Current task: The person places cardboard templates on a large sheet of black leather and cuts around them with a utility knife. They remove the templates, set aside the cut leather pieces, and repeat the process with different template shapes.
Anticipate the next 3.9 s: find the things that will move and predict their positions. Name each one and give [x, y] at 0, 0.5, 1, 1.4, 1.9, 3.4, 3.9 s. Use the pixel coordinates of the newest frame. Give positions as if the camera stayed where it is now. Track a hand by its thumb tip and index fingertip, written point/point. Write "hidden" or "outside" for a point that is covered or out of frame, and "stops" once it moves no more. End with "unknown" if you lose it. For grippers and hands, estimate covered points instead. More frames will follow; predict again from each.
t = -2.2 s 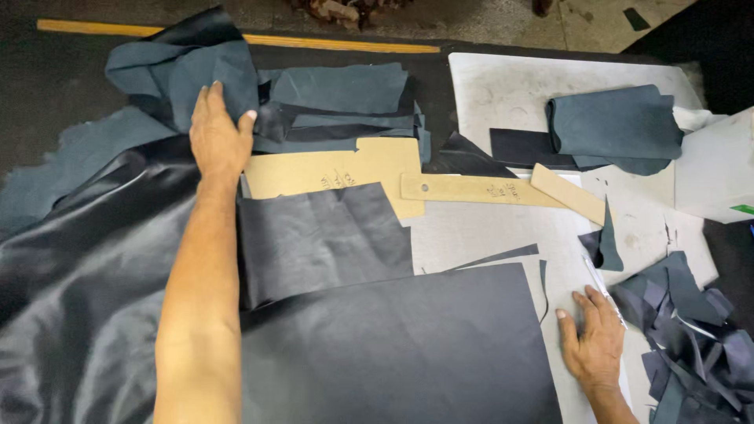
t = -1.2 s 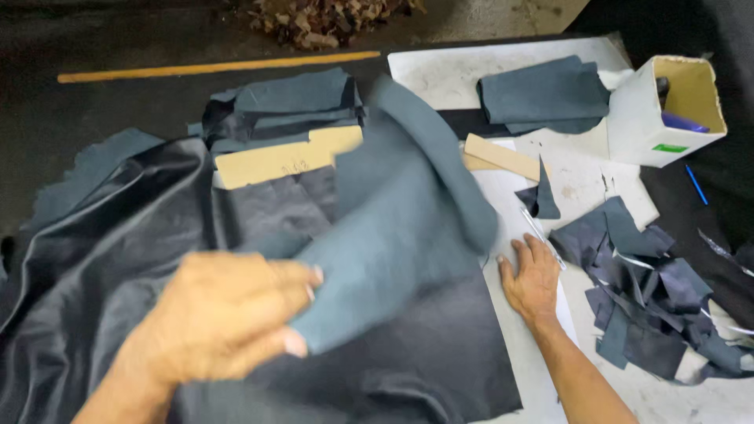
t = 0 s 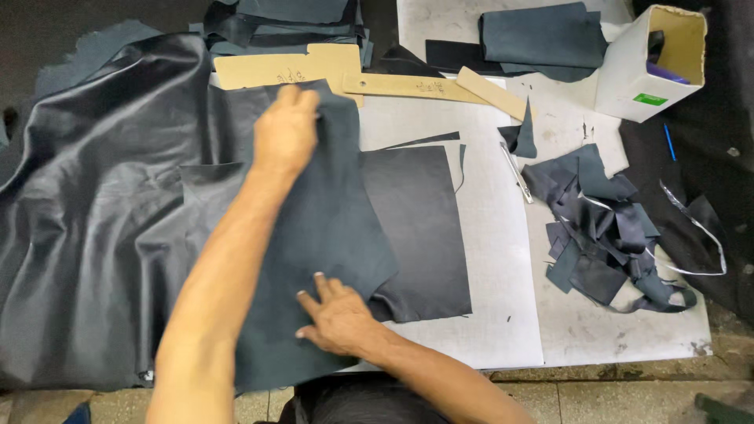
teal-gray suede leather panel: [320, 241] [330, 228] [329, 264] [332, 263] [340, 236] [349, 221] [396, 99]
cut black leather panel: [406, 230] [406, 230] [406, 230] [406, 230] [423, 313] hidden hidden
left hand: [316, 121]/[317, 111] [311, 248]/[290, 210] [317, 303]/[293, 269] [213, 268]/[195, 254] [211, 241]/[177, 236] [316, 244]/[315, 234] [384, 90]/[373, 65]
right hand: [305, 335]/[307, 295] [392, 264]/[402, 234] [414, 283]/[420, 258] [413, 269]/[423, 235] [401, 231]/[411, 196] [366, 273]/[359, 251] [527, 219]/[530, 216]

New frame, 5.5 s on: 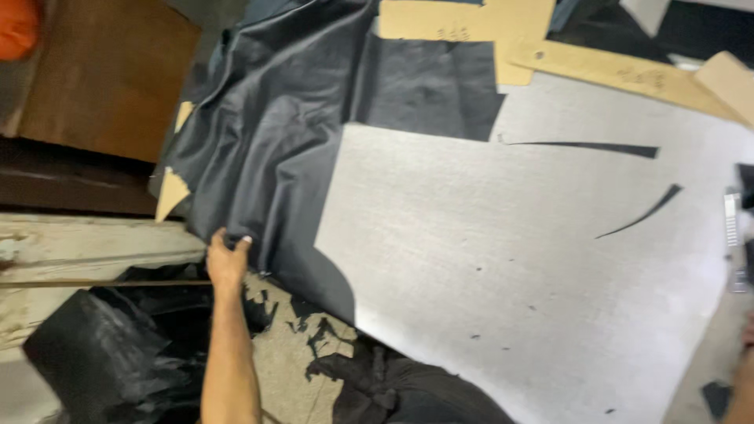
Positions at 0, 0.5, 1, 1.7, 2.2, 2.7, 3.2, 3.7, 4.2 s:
large black leather hide: [289, 135] [313, 162] [291, 161] [319, 241] [323, 215] [314, 215] [307, 190] stops
left hand: [250, 233]/[223, 220] [260, 258]/[260, 267] [195, 252]/[198, 238] outside/[232, 423] [407, 259]/[383, 224] [587, 361]/[603, 305] [400, 229]/[399, 195] [395, 202]/[387, 159] [398, 178]/[393, 142]

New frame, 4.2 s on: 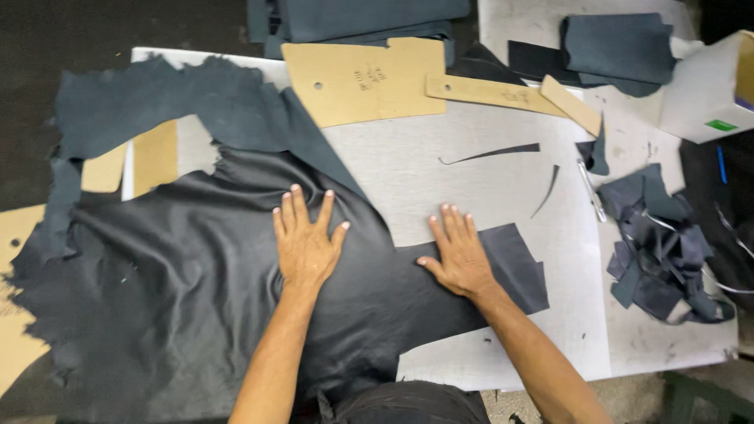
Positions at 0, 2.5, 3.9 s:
large black leather hide: [230, 271] [324, 305] [271, 304]
long narrow cardboard template: [497, 95] [527, 164] [548, 253]
left hand: [348, 225]/[329, 190] [354, 417]/[343, 409] [274, 334]/[231, 315]
right hand: [423, 257]/[438, 214] [537, 172]/[527, 164] [536, 269]/[548, 274]

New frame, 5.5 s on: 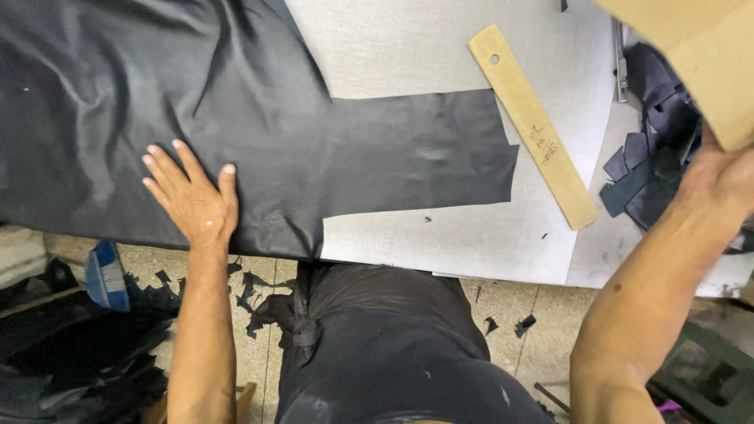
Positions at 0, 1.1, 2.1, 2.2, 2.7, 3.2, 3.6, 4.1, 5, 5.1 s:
wide notched cardboard template: [701, 53] [517, 108] [327, 177] [358, 172] [397, 153] [408, 150] [399, 149] [406, 147] [410, 194] [426, 206]
long narrow cardboard template: [533, 127] [533, 127] [533, 127] [533, 127] [533, 127] [533, 127] [524, 96] [528, 108] stops
silver utility knife: [620, 59] [620, 59] [620, 59] [620, 59] [620, 59] [620, 59] [620, 59] [612, 28] [512, 144] [544, 167]
left hand: [236, 166]/[175, 139] [317, 215]/[314, 191] [245, 192]/[236, 166] [275, 185]/[268, 160] [317, 161]/[294, 130] [328, 199]/[310, 156] [323, 197]/[309, 158] [364, 189]/[347, 155] [387, 237]/[368, 190] [401, 237]/[387, 197]
right hand: outside [557, 169]/[579, 135] [412, 228]/[412, 200] [411, 222]/[411, 195] [469, 201]/[478, 179] [480, 197]/[492, 175] [529, 159]/[542, 139] [615, 29]/[606, 13] [504, 156]/[510, 144] [529, 165]/[534, 154]

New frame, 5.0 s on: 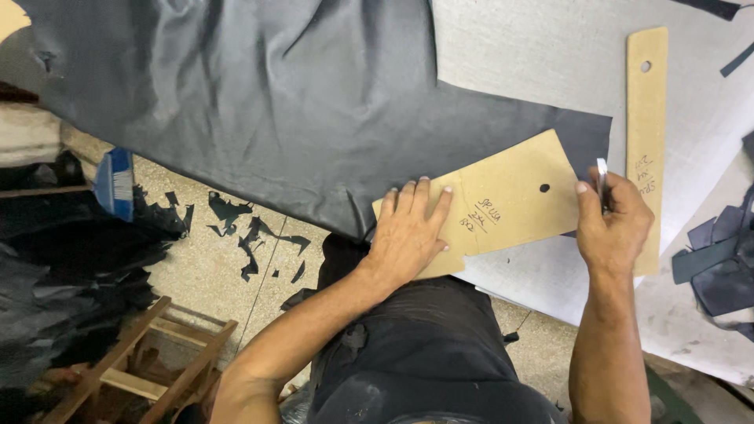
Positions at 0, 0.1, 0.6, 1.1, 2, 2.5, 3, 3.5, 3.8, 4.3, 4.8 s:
wide notched cardboard template: [483, 206] [499, 225] [572, 344] [503, 290] [642, 124] [659, 84] [604, 140] [484, 158] [497, 158] stops
silver utility knife: [602, 183] [625, 216] [739, 290] [618, 274] [668, 258] [707, 232] [557, 263] [564, 238] [566, 241] [562, 241] [572, 250]
left hand: [443, 242]/[439, 189] [459, 247]/[458, 202] [494, 316]/[499, 311] [427, 277]/[426, 271] [415, 259]/[419, 247] [314, 199]/[311, 184] [330, 214]/[326, 199] [419, 194]/[410, 153] [419, 192]/[416, 148] [393, 191]/[393, 149] [397, 198]/[399, 157]
right hand: [587, 191]/[597, 181] [608, 208]/[616, 198] [695, 267]/[694, 265] [599, 262]/[600, 257] [702, 225]/[685, 226] outside/[740, 168] [530, 259]/[527, 231] [551, 237]/[562, 218] [559, 235]/[567, 216] [561, 234]/[567, 218] [566, 240]/[578, 227]

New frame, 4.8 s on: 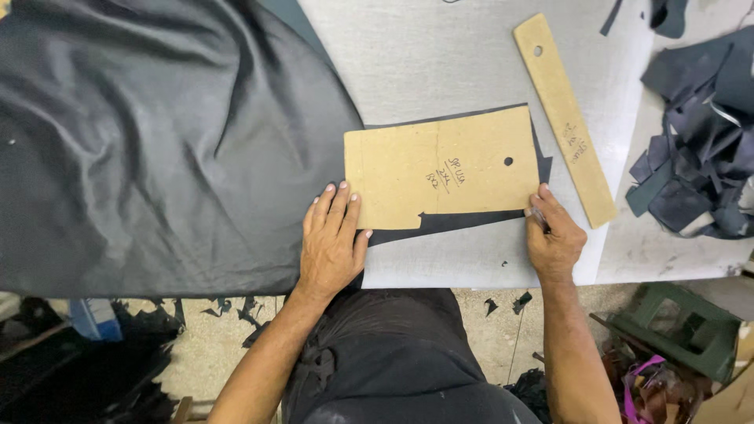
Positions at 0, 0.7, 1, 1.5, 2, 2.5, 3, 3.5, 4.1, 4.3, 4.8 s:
silver utility knife: [540, 219] [561, 196] [410, 128] [378, 123] [535, 124] [529, 164] [432, 234] [360, 178] [369, 179] [366, 191] [375, 232]
left hand: [368, 232]/[355, 195] [388, 232]/[368, 196] [440, 205]/[408, 152] [432, 210]/[403, 159] [494, 193]/[486, 129] [508, 199]/[502, 129] [425, 147]/[429, 140] [424, 135]/[430, 142] [439, 134]/[436, 129] [443, 135]/[440, 134] [389, 174]/[433, 147]
right hand: [532, 209]/[537, 195] [548, 205]/[557, 178] [441, 137]/[419, 122] [403, 144]/[380, 120] [540, 141]/[540, 115] [533, 182]/[530, 159] [430, 251]/[433, 229] [356, 180]/[361, 176] [363, 174]/[370, 169] [363, 196]/[368, 190] [401, 247]/[386, 232]

